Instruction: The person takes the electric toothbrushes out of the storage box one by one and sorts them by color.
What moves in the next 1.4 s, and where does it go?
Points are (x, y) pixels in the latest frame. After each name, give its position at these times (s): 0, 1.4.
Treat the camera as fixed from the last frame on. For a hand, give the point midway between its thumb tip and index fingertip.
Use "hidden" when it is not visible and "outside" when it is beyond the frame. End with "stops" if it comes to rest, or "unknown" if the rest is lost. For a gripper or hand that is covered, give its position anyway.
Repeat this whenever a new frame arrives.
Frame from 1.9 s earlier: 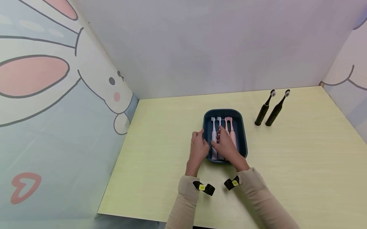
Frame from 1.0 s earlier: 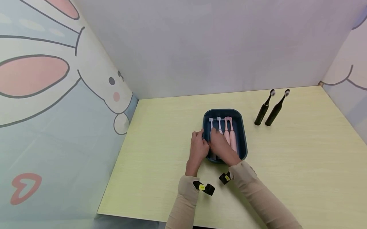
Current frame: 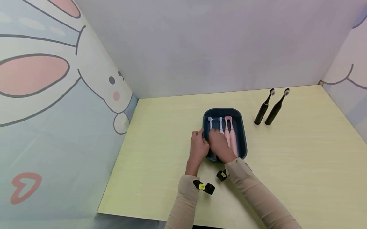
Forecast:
right hand: (211, 138) (215, 128)

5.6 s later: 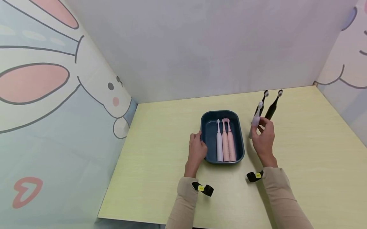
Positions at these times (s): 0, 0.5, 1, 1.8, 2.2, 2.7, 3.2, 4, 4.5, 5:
lavender electric toothbrush: (219, 141) (219, 141) (219, 141) (219, 141) (219, 141) (217, 141) (214, 139) (212, 139) (214, 134) (218, 131)
right hand: (259, 122) (260, 123) (261, 124) (250, 134) (224, 139) (217, 141) (214, 142) (213, 141) (215, 135) (221, 132)

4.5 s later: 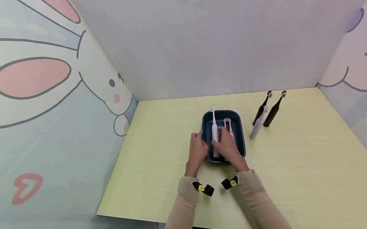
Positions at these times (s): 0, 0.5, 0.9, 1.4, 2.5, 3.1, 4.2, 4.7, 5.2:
lavender electric toothbrush: (215, 134) (220, 130) (227, 130) (243, 131) (274, 127) stops
right hand: (216, 134) (222, 132) (229, 132) (246, 135) (277, 129) (276, 129) (280, 134) (248, 134) (226, 139)

